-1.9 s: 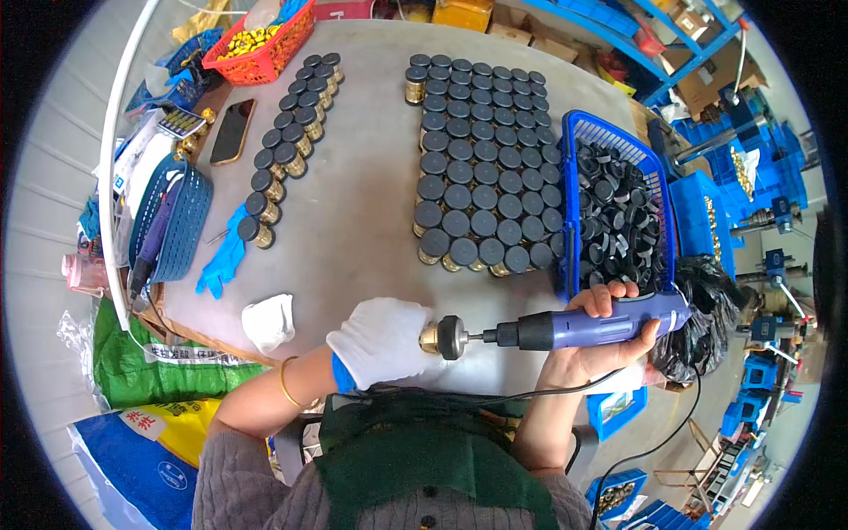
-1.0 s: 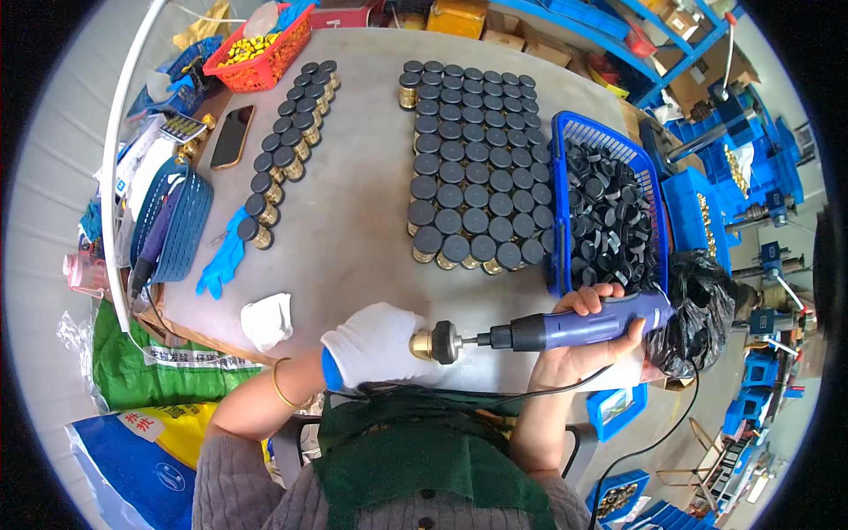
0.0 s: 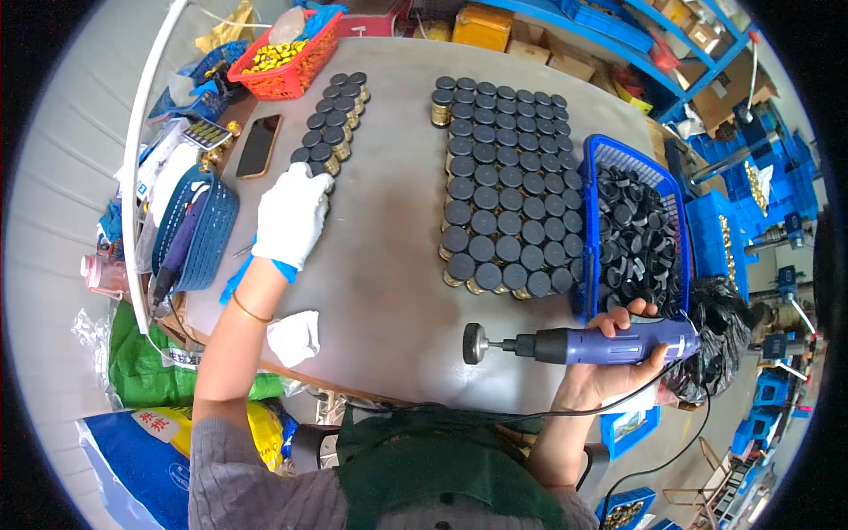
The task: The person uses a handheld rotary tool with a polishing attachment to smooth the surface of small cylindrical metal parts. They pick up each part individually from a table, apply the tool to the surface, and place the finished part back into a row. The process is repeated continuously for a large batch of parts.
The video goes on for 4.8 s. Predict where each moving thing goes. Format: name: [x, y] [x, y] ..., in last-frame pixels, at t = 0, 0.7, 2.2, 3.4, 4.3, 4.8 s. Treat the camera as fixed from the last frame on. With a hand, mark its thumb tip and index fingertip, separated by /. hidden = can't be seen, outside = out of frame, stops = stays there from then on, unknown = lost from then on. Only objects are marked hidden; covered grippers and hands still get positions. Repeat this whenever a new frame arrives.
purple rotary tool: [587, 346] [598, 352] [579, 355] [590, 353] [591, 355] [602, 356]
black-capped brass cylinder: [458, 270] [464, 327] [455, 357] [310, 220] stops
black-capped brass cylinder: [453, 242] [453, 242] [453, 242] [445, 250] [467, 359] [450, 343]
left hand: [338, 206]/[339, 190] [451, 332]/[451, 334] [461, 366]/[441, 356] [451, 254]/[444, 234] [468, 373]/[449, 355] [471, 352]/[453, 332]
right hand: [668, 349]/[654, 308] [673, 360]/[656, 324] [652, 355]/[630, 324] [665, 357]/[651, 320] [664, 353]/[646, 323] [676, 361]/[663, 329]

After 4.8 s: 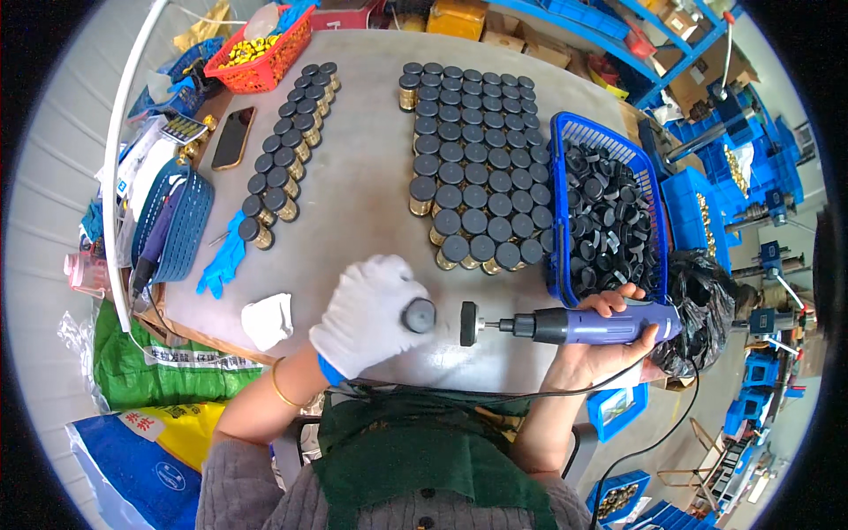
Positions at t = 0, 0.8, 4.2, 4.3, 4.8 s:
purple rotary tool: [578, 326] [538, 318] [564, 324] [557, 330] [575, 329]
black-capped brass cylinder: [417, 315] [415, 331] [269, 229] stops
black-capped brass cylinder: [421, 195] [421, 195] [422, 332] [429, 352] [424, 330]
left hand: [440, 326]/[421, 306] [426, 339]/[405, 323] [422, 355]/[428, 343] [443, 370]/[428, 356] [440, 338]/[423, 316]
right hand: [656, 328]/[640, 295] [616, 313]/[593, 283] [646, 321]/[625, 285] [642, 318]/[617, 286] [653, 327]/[637, 289]

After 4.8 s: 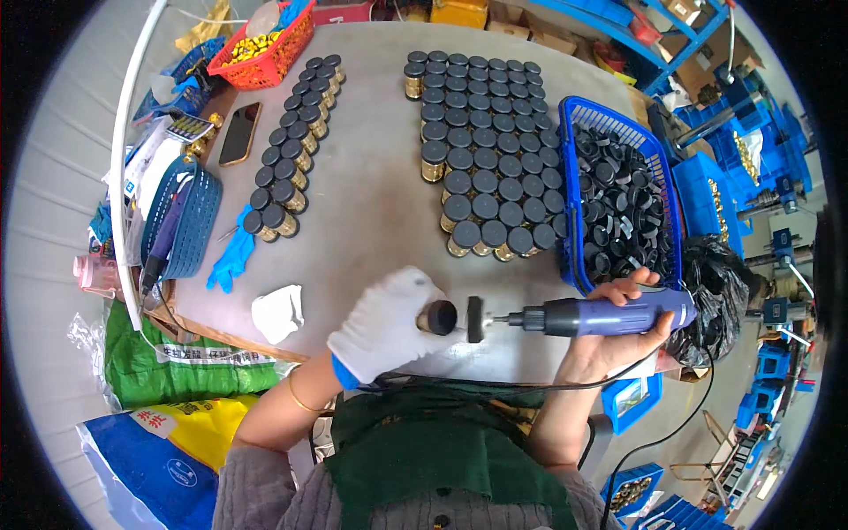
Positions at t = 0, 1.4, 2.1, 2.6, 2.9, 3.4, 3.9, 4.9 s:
purple rotary tool: [591, 317] [568, 279] [579, 289] [594, 305] [589, 305] [601, 303] [587, 282] [575, 278]
black-capped brass cylinder: [437, 318] [360, 56] [350, 67] stops
black-capped brass cylinder: [415, 78] [415, 78] [402, 98] [458, 315] [458, 309] [455, 297] [453, 279] [343, 78]
left hand: [454, 327]/[436, 305] [364, 69]/[365, 54] [387, 98]/[381, 93] [464, 333]/[444, 318] [466, 324]/[446, 308] [455, 325]/[448, 316] [462, 301]/[439, 281] [417, 78]/[416, 59]
right hand: [670, 315]/[654, 276] [652, 270]/[629, 228] [663, 283]/[639, 244] [673, 303]/[652, 268] [668, 307]/[650, 271] [679, 304]/[661, 268] [668, 283]/[646, 248] [658, 269]/[639, 232]

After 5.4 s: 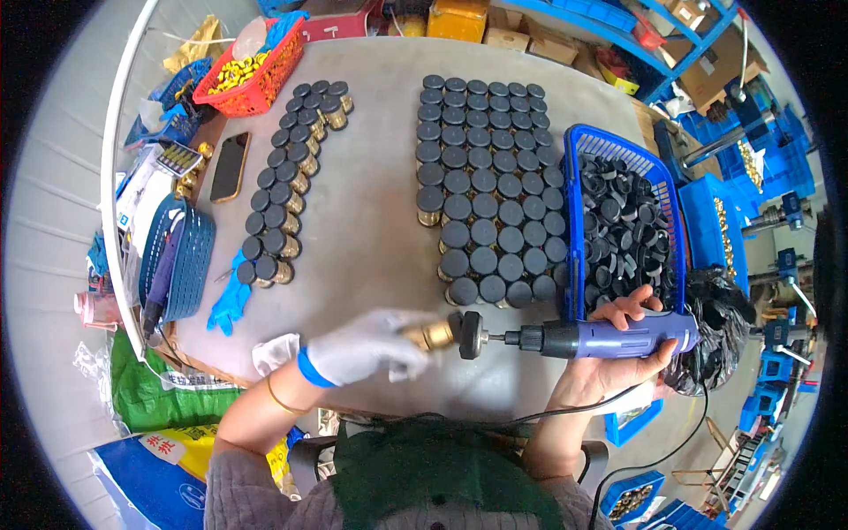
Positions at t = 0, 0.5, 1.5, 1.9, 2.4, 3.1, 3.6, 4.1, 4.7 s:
purple rotary tool: [591, 339] [580, 349] [573, 339] [571, 338] [567, 341] [578, 367] [597, 366] [585, 363] [586, 339]
black-capped brass cylinder: [439, 333] [451, 355] [440, 346] [340, 133] [326, 127] stops
black-capped brass cylinder: [429, 205] [429, 205] [429, 205] [429, 205] [429, 205] [444, 382] [437, 366] [448, 372] [351, 195]
left hand: [431, 348]/[439, 336] [457, 369]/[440, 352] [445, 359]/[427, 339] [350, 152]/[347, 135] [412, 201]/[425, 179] [457, 395]/[433, 377] [457, 373]/[434, 347] [449, 392]/[436, 368] [366, 212]/[359, 192]
right hand: [676, 344]/[661, 301] [659, 353]/[640, 317] [657, 340]/[637, 302] [657, 333]/[644, 286] [656, 337]/[637, 292] [664, 363]/[644, 327] [676, 374]/[667, 327] [665, 362]/[645, 329] [667, 347]/[658, 305]

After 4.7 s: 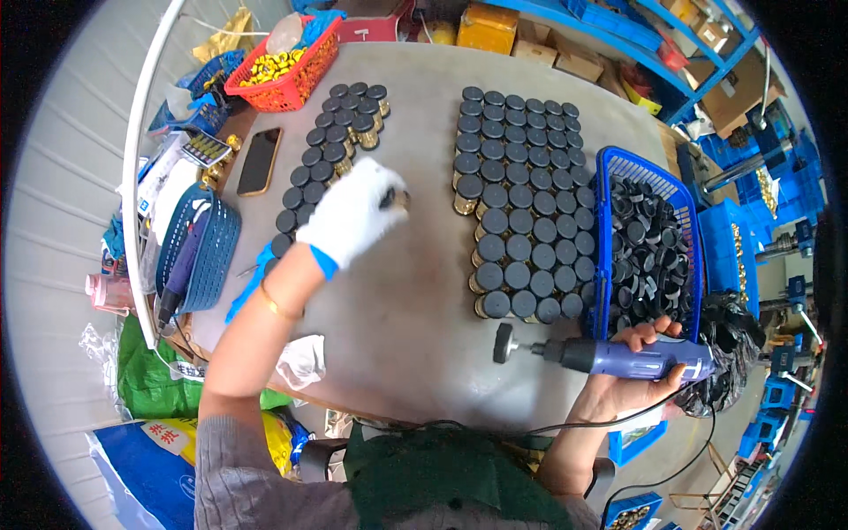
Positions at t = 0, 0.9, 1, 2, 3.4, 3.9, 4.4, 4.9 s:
purple rotary tool: [610, 358] [610, 372] [609, 371] [610, 377] [587, 361] [603, 362] [595, 373] [607, 370]
black-capped brass cylinder: [394, 200] [363, 147] stops
black-capped brass cylinder: [468, 193] [448, 282] [447, 307] [472, 373] [358, 166] stops
black-capped brass cylinder: [466, 164] [466, 164] [466, 164] [466, 164] [466, 164] [455, 329] [474, 368] [472, 373]
left hand: [406, 218]/[401, 198] [432, 286]/[442, 272] [433, 315]/[451, 297] [460, 385]/[464, 372] [451, 177]/[464, 158] [451, 357]/[455, 352] [481, 384]/[462, 366] [468, 401]/[462, 390]
right hand: [684, 369]/[678, 328] [684, 383]/[673, 342] [684, 382]/[673, 342] [680, 381]/[670, 345] [666, 360]/[653, 322] [678, 370]/[664, 332] [666, 377]/[653, 343] [678, 373]/[665, 343]

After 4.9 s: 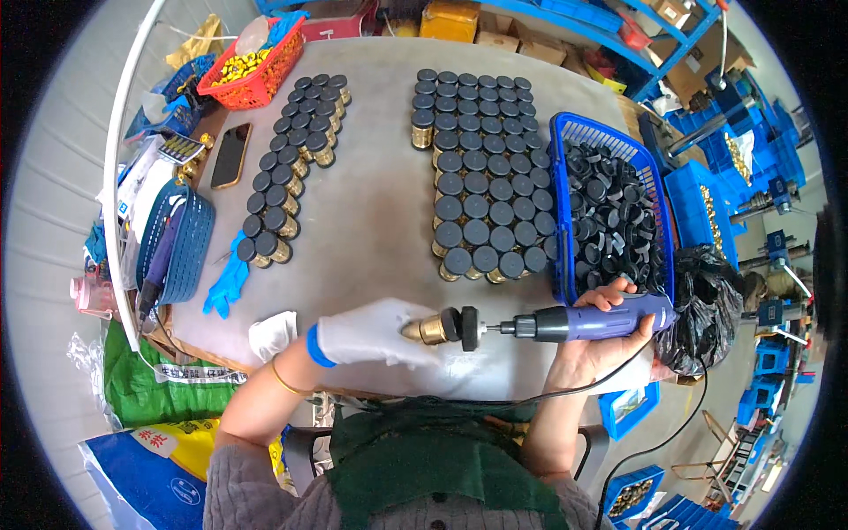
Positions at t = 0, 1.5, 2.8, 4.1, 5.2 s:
purple rotary tool: [580, 322] [560, 317] [583, 331] [565, 329] [581, 343]
black-capped brass cylinder: [439, 327] [308, 166] stops
black-capped brass cylinder: [421, 127] [420, 119] [427, 331] [308, 187] [308, 187]
black-capped brass cylinder: [456, 264] [456, 264] [456, 264] [456, 264] [445, 343]
left hand: [438, 359]/[434, 353] [421, 137]/[413, 123] [422, 331]/[421, 326] [380, 220]/[397, 199] [459, 357]/[438, 339]
right hand: [656, 317]/[637, 288] [642, 309]/[623, 273] [658, 327]/[639, 295] [648, 327]/[632, 288] [656, 346]/[645, 307]

